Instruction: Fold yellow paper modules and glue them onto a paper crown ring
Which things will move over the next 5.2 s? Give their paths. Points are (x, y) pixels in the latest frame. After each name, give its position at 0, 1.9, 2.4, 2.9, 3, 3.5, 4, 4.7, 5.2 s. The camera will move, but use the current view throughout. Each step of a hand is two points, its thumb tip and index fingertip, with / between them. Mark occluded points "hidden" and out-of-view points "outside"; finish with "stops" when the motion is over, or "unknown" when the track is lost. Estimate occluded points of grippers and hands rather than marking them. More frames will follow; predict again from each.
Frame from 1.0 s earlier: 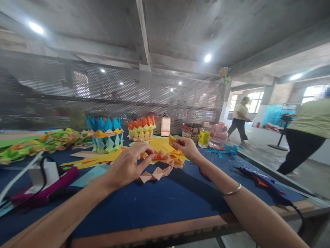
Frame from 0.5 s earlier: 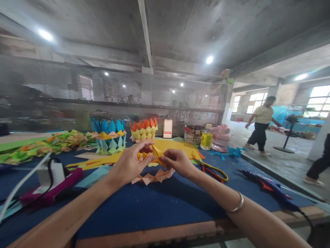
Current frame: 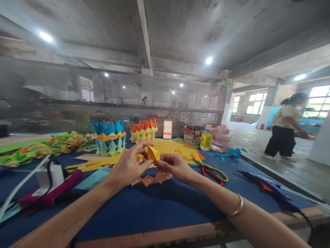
folded yellow paper module: (153, 154) hidden (156, 164) (154, 162) (151, 162) (150, 164) (149, 165) (149, 164) (147, 162)
blue hot glue gun: (268, 187) (265, 185) (265, 185) (259, 167) (242, 164) (188, 165) (178, 165) (179, 167) (180, 170)
right hand: (157, 162)/(159, 169) (268, 186)/(292, 203) (272, 193)/(288, 204) (261, 181)/(260, 182) (249, 174)/(249, 179) (186, 170)/(194, 165) (182, 168)/(187, 163) (183, 172)/(188, 162) (184, 175)/(189, 165)

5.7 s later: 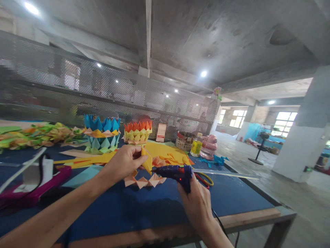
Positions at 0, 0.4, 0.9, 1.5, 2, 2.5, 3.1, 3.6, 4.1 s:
folded yellow paper module: (147, 162) (147, 162) (147, 160) (147, 161) (149, 162) (148, 160) (147, 169) (146, 176) (146, 178)
blue hot glue gun: (178, 174) (178, 175) (206, 172) (228, 178) (231, 184) stops
right hand: (183, 179)/(185, 171) (183, 180)/(185, 171) (206, 178)/(212, 175) (233, 178)/(236, 181) (197, 173)/(195, 173) (138, 187)/(148, 170) (149, 185)/(151, 193) (149, 184)/(149, 193) (145, 189)/(152, 192)

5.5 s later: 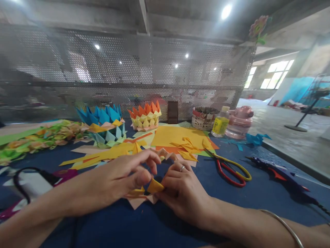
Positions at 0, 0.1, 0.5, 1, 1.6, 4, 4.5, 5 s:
folded yellow paper module: (155, 186) (156, 182) (159, 173) (162, 176) (159, 182) hidden hidden (145, 189)
peach paper crown ring: (152, 176) (153, 176) (158, 172) (156, 180) (159, 180) hidden (152, 161) (149, 179)
left hand: (153, 179)/(160, 166) (151, 183)/(157, 161) (156, 179)/(162, 156) (157, 178)/(159, 162) (157, 180)/(159, 189) unknown
right hand: (157, 190)/(166, 198) (157, 188)/(166, 195) (158, 180)/(168, 185) (159, 178)/(168, 182) (155, 190)/(165, 186) unknown

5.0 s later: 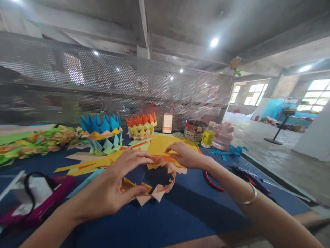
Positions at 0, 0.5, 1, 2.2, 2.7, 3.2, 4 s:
folded yellow paper module: (146, 188) (137, 196) (137, 196) (137, 196) (137, 196) (137, 196) hidden
peach paper crown ring: (151, 179) (146, 180) (143, 177) (140, 179) (142, 173) (149, 170) (162, 175)
left hand: (145, 184)/(153, 162) (140, 175)/(143, 182) (136, 166)/(139, 168) unknown
right hand: (172, 154)/(166, 153) (162, 201)/(160, 185) (154, 196)/(162, 195) (165, 168)/(156, 166) (163, 167)/(161, 168) (170, 161)/(169, 163) (183, 166)/(185, 167)

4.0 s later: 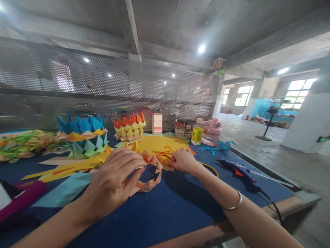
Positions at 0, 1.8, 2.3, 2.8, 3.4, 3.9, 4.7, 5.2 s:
folded yellow paper module: hidden (146, 171) (145, 174) (144, 179) (141, 173) (140, 175) (140, 174) (138, 171)
blue hot glue gun: (240, 173) (240, 173) (239, 171) (244, 160) (186, 177) (177, 188) (178, 189) (179, 190)
peach paper crown ring: (145, 172) (138, 178) stops
left hand: (142, 166)/(147, 167) (149, 163)/(149, 166) (149, 165)/(149, 167) (151, 165)/(150, 171) (147, 162)/(147, 167) (146, 163)/(144, 172) (146, 164)/(144, 172) (145, 161)/(143, 166)
right hand: (170, 163)/(173, 163) (195, 178)/(194, 180) (243, 179)/(256, 185) (233, 168)/(237, 171) (176, 189)/(177, 191) (172, 201)/(169, 189) stops

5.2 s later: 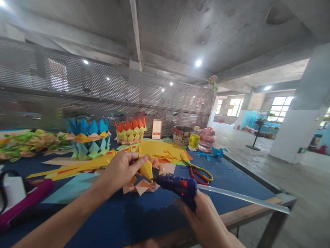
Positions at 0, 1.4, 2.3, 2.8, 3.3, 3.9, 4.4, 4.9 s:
folded yellow paper module: (147, 169) (141, 158) (140, 163) (144, 178) (144, 182) (145, 183) (146, 183) (148, 182)
blue hot glue gun: (181, 187) (231, 171) (233, 175) stops
left hand: (154, 161)/(150, 166) (142, 148)/(142, 152) (144, 154)/(144, 162) (149, 169)/(149, 179) (149, 171)/(148, 184) (151, 175)/(147, 188) (151, 176)/(150, 187) (153, 171)/(157, 163)
right hand: (176, 198)/(173, 186) (232, 171)/(238, 181) (144, 187)/(147, 192) (148, 191)/(147, 198) (147, 190)/(151, 196) (140, 188)/(152, 191) (142, 188)/(151, 191) (144, 186)/(149, 188)

